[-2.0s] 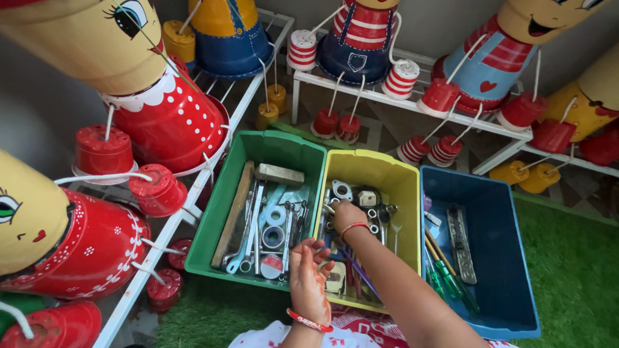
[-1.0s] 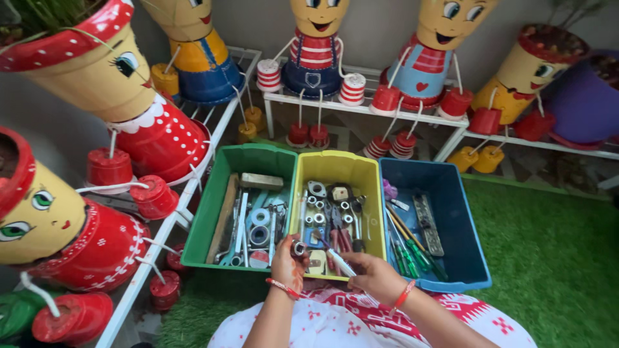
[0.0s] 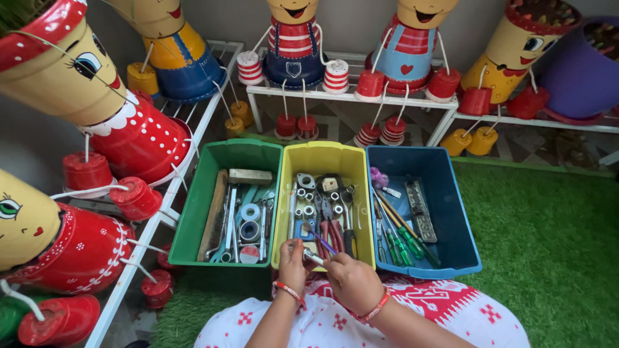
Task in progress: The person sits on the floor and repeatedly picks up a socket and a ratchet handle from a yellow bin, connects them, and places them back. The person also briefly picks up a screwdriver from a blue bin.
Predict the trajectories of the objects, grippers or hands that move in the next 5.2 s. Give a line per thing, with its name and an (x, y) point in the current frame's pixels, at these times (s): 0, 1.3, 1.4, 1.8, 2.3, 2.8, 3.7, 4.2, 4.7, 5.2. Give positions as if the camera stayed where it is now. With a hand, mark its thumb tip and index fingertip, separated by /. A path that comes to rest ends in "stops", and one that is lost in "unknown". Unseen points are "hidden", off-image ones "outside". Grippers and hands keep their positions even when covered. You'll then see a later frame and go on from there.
silver ratchet handle bar: (315, 258) (314, 263) (314, 262) (314, 261) hidden hidden (324, 260) (347, 259) hidden hidden
chrome socket: (295, 249) (294, 250) (293, 248) (296, 247) (312, 261) (311, 256) (285, 250) (321, 250) (311, 199) (295, 195)
left hand: (298, 243)/(299, 243) (299, 244)/(297, 240) (297, 243)/(296, 240) (303, 249)/(296, 232) (332, 262)/(313, 237) (325, 258)/(321, 249) (289, 245)/(291, 240) (318, 247)/(325, 242) (258, 235)/(251, 229) (262, 240)/(255, 232)
right hand: (329, 274)/(325, 266) (322, 273)/(321, 265) (322, 274)/(319, 265) (320, 271)/(314, 272) (325, 279)/(318, 268) (330, 270)/(320, 267) (323, 264)/(323, 272) (329, 258)/(330, 250) (310, 208)/(312, 194) (298, 205)/(299, 198)

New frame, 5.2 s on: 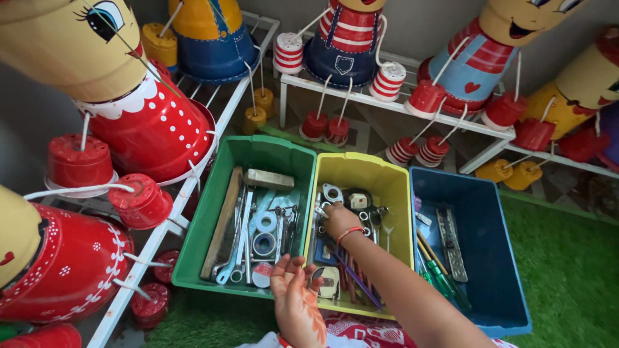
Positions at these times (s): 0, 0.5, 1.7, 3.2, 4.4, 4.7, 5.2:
silver ratchet handle bar: hidden hidden (373, 302) (365, 313) hidden hidden hidden
chrome socket: (325, 206) (321, 203) (330, 279) (334, 289) outside outside outside
left hand: (297, 271)/(287, 258) (308, 275)/(297, 261) (319, 262)/(324, 266) (346, 283)/(342, 283) outside outside outside
right hand: (325, 221)/(326, 213) (326, 213)/(323, 201) (386, 324)/(372, 296) (376, 326)/(367, 312) outside/(351, 336) outside (357, 337)/(374, 337)

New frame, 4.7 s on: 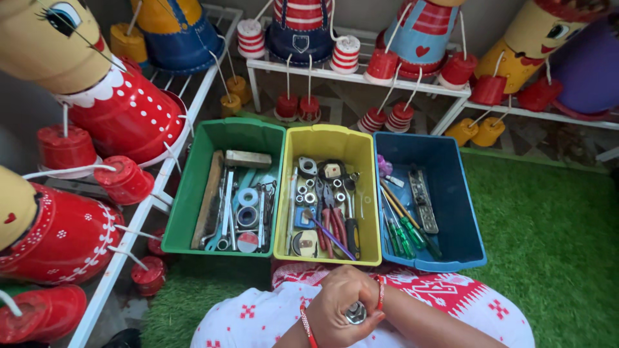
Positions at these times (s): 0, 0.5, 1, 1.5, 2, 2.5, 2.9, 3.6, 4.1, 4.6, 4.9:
silver ratchet handle bar: hidden hidden hidden (325, 261) (321, 264) (316, 258) (333, 250) (325, 182) hidden hidden hidden
chrome socket: (355, 312) (351, 305) (312, 263) (309, 252) (301, 253) (302, 252) (300, 243) (300, 218) (300, 173) (302, 179) (302, 179)
left hand: (380, 317)/(365, 311) (377, 299)/(360, 298) (332, 252)/(322, 253) (322, 240)/(316, 242) (313, 241)/(307, 244) (303, 233)/(302, 237) (283, 228)/(286, 226) (278, 222)/(284, 216) (276, 225)/(285, 216) stops
right hand: (336, 308)/(332, 302) (331, 283)/(346, 281) (329, 281)/(328, 276) (326, 266)/(322, 267) (319, 269)/(318, 261) (316, 265)/(317, 261) (320, 262)/(323, 253) (317, 193)/(324, 184) (302, 180)/(306, 173) (313, 184)/(312, 179) (311, 185)/(316, 182)

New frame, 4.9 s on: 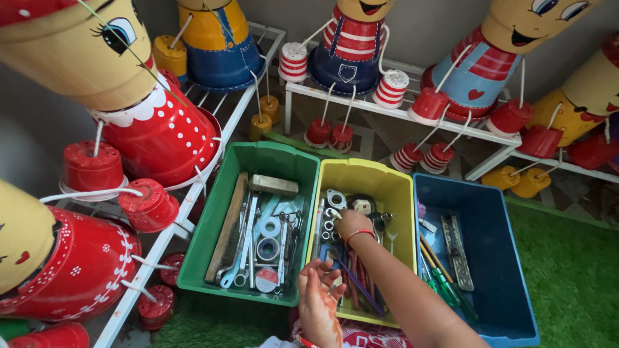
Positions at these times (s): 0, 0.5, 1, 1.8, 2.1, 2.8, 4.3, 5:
silver ratchet handle bar: hidden (356, 215) (383, 318) (364, 320) (368, 321) (365, 325) hidden (376, 330)
chrome socket: (338, 218) (327, 264) (338, 289) (329, 293) (332, 293) (340, 301) (381, 347) (343, 319)
left hand: (309, 273)/(317, 262) (315, 263)/(321, 256) (329, 270)/(330, 272) (340, 281)/(337, 287) (344, 285)/(338, 290) (352, 293)/(345, 295) outside/(385, 331) (360, 309)/(347, 305)
right hand: (338, 221)/(342, 218) (353, 224)/(358, 226) (384, 330)/(372, 309) (380, 342)/(375, 325) (381, 338)/(375, 322) (377, 339)/(371, 326) (377, 344)/(369, 340) (366, 333)/(368, 335)

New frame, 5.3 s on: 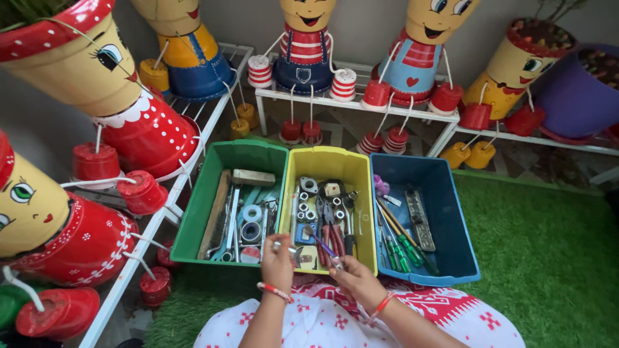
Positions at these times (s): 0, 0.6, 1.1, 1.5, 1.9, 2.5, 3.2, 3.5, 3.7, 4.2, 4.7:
silver ratchet handle bar: (338, 264) (336, 235) hidden hidden hidden hidden hidden (334, 240) (355, 261) (335, 258) (331, 262)
chrome socket: (283, 249) (315, 239) (314, 198) stops
chrome socket: (339, 214) (339, 214) (339, 214) (339, 214) (339, 214) hidden hidden (324, 244) (310, 255) (306, 248) (300, 250)
left hand: (290, 238)/(289, 241) (319, 243)/(323, 241) (340, 253)/(337, 246) (344, 255)/(339, 245) (336, 251)/(331, 242) (327, 247)/(323, 238) (321, 244)/(318, 237) (319, 241)/(323, 241) (304, 239)/(311, 241) (301, 235)/(301, 240) (306, 237)/(303, 245)
right hand: (334, 272)/(334, 272) (329, 244)/(331, 240) (315, 205)/(319, 199) (311, 206)/(315, 201) (329, 189)/(333, 186) (339, 207)/(339, 207) (337, 219)/(342, 215) (329, 252)/(333, 247) (353, 266)/(344, 255) (338, 273)/(333, 255) (340, 270)/(334, 258)

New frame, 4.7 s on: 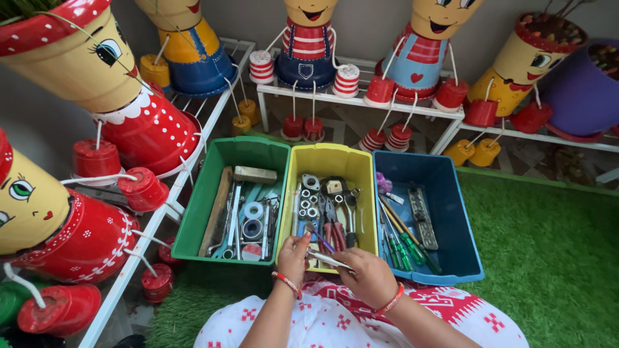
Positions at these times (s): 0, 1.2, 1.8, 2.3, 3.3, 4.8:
left hand: (306, 234)/(304, 243) (309, 243)/(307, 250) (309, 244)/(307, 249) (300, 239)/(305, 249) (306, 244)/(307, 249) (290, 239)/(297, 244)
right hand: (340, 269)/(334, 257) (336, 272)/(337, 269) (336, 274)/(333, 277) (338, 283)/(334, 267) (336, 277)/(332, 264) (343, 263)/(337, 258)

